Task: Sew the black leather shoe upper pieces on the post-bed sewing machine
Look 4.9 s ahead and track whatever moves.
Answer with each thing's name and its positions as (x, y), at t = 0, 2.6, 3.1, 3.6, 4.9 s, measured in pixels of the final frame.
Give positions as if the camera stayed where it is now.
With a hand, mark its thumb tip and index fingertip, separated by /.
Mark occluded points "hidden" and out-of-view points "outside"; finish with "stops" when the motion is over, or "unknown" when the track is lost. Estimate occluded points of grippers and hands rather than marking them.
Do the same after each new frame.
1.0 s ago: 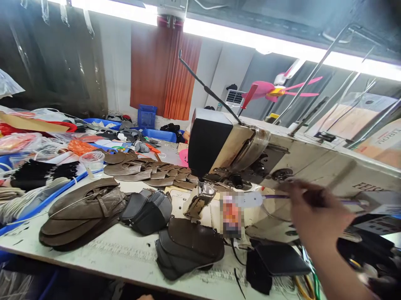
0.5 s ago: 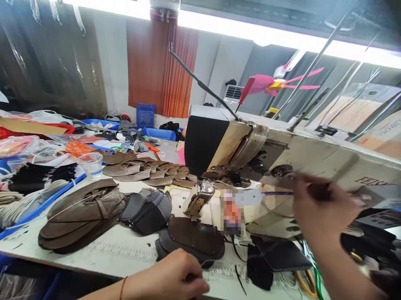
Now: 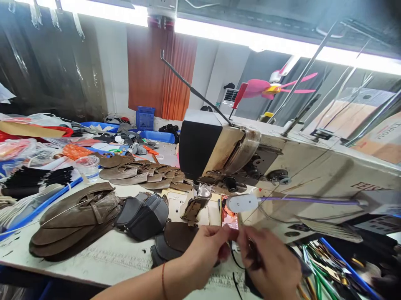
black leather shoe upper piece: (182, 236) (182, 236) (182, 236) (199, 224) (173, 219)
left hand: (232, 223)/(238, 244) (154, 218)/(153, 221) (144, 260)/(139, 257) (193, 235)/(189, 211) (176, 227)/(169, 230)

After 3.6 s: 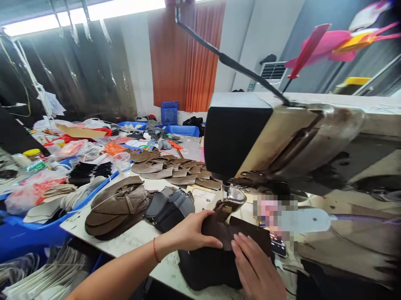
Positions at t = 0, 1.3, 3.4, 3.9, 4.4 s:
black leather shoe upper piece: (231, 236) (201, 223) (217, 206) (217, 205) (218, 198)
left hand: (222, 246)/(216, 215) (202, 234)/(194, 234) (224, 193)/(223, 193) (224, 194)/(223, 195) (229, 183)/(228, 172)
right hand: (240, 261)/(230, 245) (253, 216)/(253, 206) unknown

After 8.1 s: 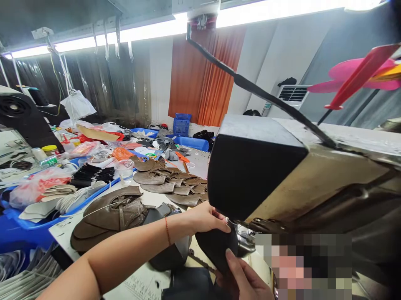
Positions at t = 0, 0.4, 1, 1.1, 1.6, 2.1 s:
black leather shoe upper piece: (217, 246) (218, 244) (220, 237) (219, 235) (219, 228) (173, 234)
left hand: (230, 234)/(224, 228) (230, 233)/(224, 224) (230, 225)/(229, 212) (232, 220)/(229, 207) (225, 215)/(227, 210) (166, 243)/(177, 236)

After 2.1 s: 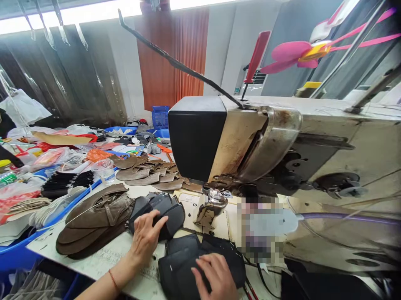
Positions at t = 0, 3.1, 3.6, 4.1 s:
black leather shoe upper piece: (202, 257) (198, 212) (198, 210) (199, 204)
left hand: (157, 224)/(167, 216) (207, 197)/(205, 197) (208, 196)/(207, 192) unknown
right hand: (197, 268)/(196, 263) (205, 214)/(204, 220) unknown

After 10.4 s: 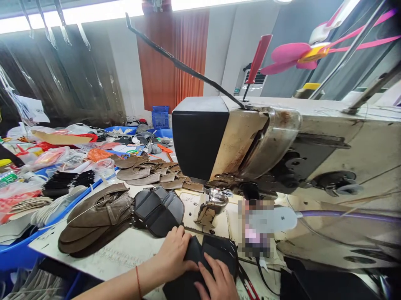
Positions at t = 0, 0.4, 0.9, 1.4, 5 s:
black leather shoe upper piece: (204, 257) (207, 258) (211, 258) (202, 239) (159, 210)
black leather shoe upper piece: hidden hidden hidden (189, 276) (205, 263)
left hand: (195, 268)/(192, 242) (200, 260)/(208, 257) (210, 244)/(211, 235) (210, 221)/(209, 222) (191, 279)/(188, 255)
right hand: (200, 277)/(199, 263) (210, 274)/(215, 262) unknown

